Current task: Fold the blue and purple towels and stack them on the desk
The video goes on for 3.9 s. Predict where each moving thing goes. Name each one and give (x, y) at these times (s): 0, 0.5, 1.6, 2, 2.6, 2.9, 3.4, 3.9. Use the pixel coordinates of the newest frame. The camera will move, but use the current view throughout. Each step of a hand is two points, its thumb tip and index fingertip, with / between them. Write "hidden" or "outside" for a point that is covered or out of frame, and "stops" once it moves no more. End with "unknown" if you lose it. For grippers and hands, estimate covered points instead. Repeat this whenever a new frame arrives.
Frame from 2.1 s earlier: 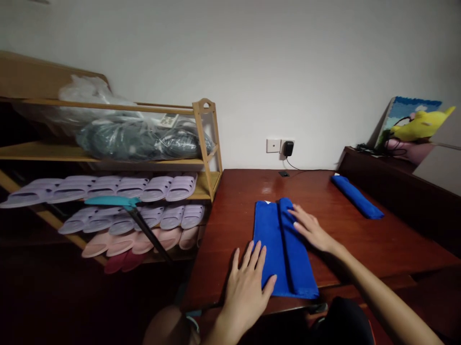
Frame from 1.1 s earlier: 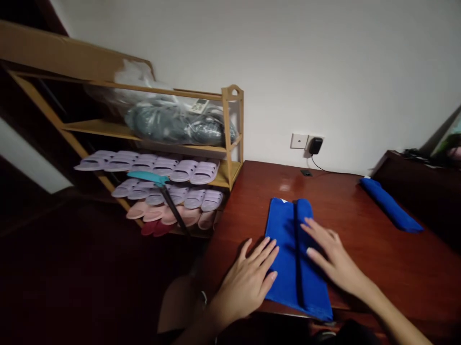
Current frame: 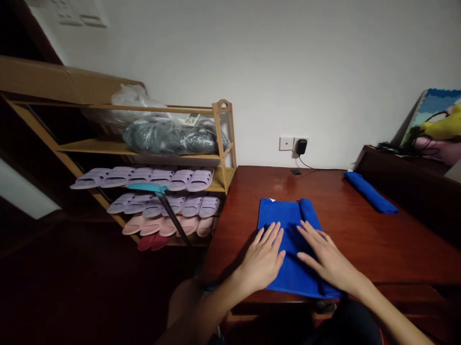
blue towel: (292, 245) (301, 245) (296, 242) (289, 239) (286, 231) (288, 232) (283, 233) (295, 242)
left hand: (283, 256)/(284, 234) (287, 260)/(283, 234) (262, 268)/(268, 239) (240, 279)/(251, 252) (230, 267)/(241, 268) (234, 259)/(242, 260) (254, 261)/(259, 237) (242, 271)/(251, 243)
right hand: (305, 255)/(300, 227) (337, 262)/(329, 237) (339, 261)/(332, 234) (330, 258)/(323, 233) (273, 279)/(265, 263) (242, 267)/(242, 266) (318, 231)/(320, 235) (374, 250)/(376, 252)

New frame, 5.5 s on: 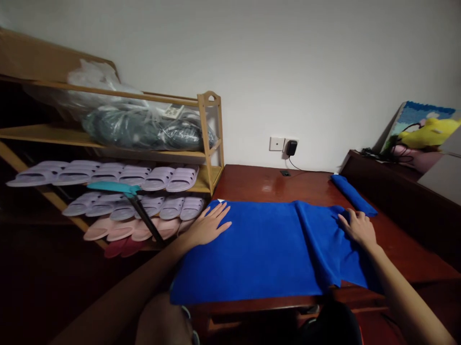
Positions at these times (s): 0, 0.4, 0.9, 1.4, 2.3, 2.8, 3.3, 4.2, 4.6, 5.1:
blue towel: (275, 249) (274, 251) (278, 252) (281, 245) (284, 251) (281, 251) (283, 252) (283, 248) (286, 247) (288, 249)
left hand: (229, 223)/(230, 207) (228, 226)/(227, 209) (227, 229)/(227, 212) (225, 229)/(227, 211) (226, 229)/(228, 212) (226, 228)/(229, 211) (226, 229)/(228, 212) (227, 212)/(224, 199) (227, 211)/(225, 198) (239, 214)/(242, 202)
right hand: (341, 214)/(348, 211) (363, 259)/(360, 240) (376, 231)/(372, 220) (355, 217)/(354, 211) (352, 209)/(352, 210) (347, 213)/(346, 210) (355, 206)/(354, 202) (337, 213)/(342, 206) (331, 216)/(331, 208) (326, 256)/(323, 234)

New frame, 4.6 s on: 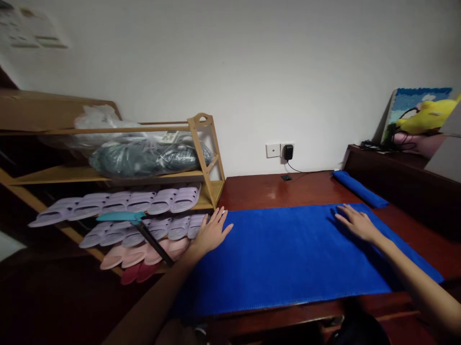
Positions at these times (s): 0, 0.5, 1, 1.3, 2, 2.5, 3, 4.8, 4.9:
blue towel: (295, 257) (296, 259) (298, 255) (295, 255) (297, 253) (297, 253) (294, 249) (292, 252) (286, 250)
left hand: (231, 225)/(228, 213) (243, 227)/(245, 214) (295, 230)/(294, 216) (300, 220)/(298, 210) (306, 224)/(301, 210) (306, 223)/(300, 209) (298, 219)/(296, 207) (289, 182)/(288, 181) (284, 178)/(283, 177)
right hand: (338, 218)/(338, 209) (337, 263)/(331, 239) (320, 304)/(315, 273) (390, 260)/(388, 240) (353, 211)/(354, 205) (349, 220)/(351, 207) (330, 280)/(321, 250) (356, 300)/(353, 285) (361, 287)/(359, 276)

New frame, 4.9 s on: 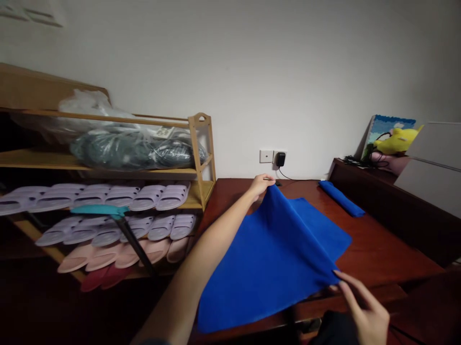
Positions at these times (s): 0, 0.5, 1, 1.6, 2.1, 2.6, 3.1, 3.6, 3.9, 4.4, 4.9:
blue towel: (274, 251) (282, 240) (280, 213) (276, 209) (273, 201) (271, 203) (261, 238) (262, 266) (259, 267) (260, 257) (258, 247)
left hand: (276, 183)/(275, 182) (252, 177)/(252, 170) (234, 155)/(238, 152) (227, 167)/(231, 158) (221, 155)/(222, 152) (203, 146)/(204, 150) (145, 134)/(147, 141) (215, 189)/(213, 192) (227, 196)/(224, 201) (230, 203)/(228, 199) (228, 197)/(227, 195)
right hand: (339, 283)/(337, 274) (340, 215)/(342, 207) (341, 181)/(345, 172) (338, 170)/(342, 162) (341, 162)/(341, 160) (351, 159)/(350, 161) unknown

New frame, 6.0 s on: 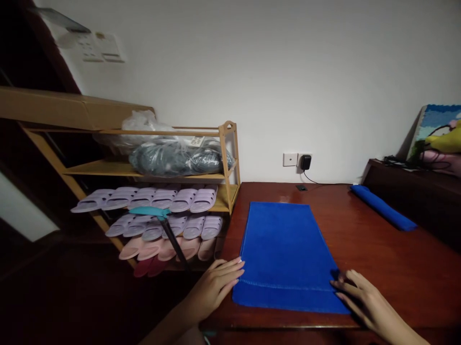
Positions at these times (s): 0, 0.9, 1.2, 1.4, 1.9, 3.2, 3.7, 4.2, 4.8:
blue towel: (287, 255) (287, 270) (285, 271) (286, 272) (288, 268) (288, 265) (290, 263) (290, 270) (278, 235)
left hand: (237, 282)/(249, 273) (234, 285)/(244, 283) (230, 307)/(243, 308) (241, 258)/(244, 266) (259, 224)/(261, 214) (268, 217)/(264, 207) (273, 236)/(269, 220) (280, 294)/(282, 256) (269, 264)/(273, 239)
right hand: (342, 297)/(330, 283) (360, 312)/(344, 296) (360, 335)/(345, 304) (340, 267)/(332, 263) (309, 214)/(308, 213) (294, 218)/(295, 208) (300, 230)/(302, 215) (316, 299)/(308, 261) (294, 262)/(289, 237)

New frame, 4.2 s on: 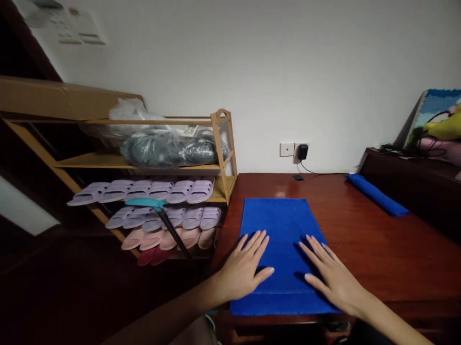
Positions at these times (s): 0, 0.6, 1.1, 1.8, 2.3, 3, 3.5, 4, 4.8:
blue towel: (282, 253) (272, 222) (265, 209) (262, 195) stops
blue towel: (377, 195) (377, 195) (377, 195) (377, 195) (377, 195) (375, 202) (381, 225) (343, 224) (331, 264)
left hand: (273, 275)/(275, 241) (264, 249)/(268, 226) (261, 222)/(258, 207) (258, 207)/(255, 196) (258, 206)/(254, 195) (258, 205)/(255, 195) (259, 207)/(259, 200) (290, 247)/(296, 246) (322, 254)/(315, 240)
right hand: (307, 278)/(300, 245) (288, 246)/(284, 224) (278, 224)/(281, 210) unknown

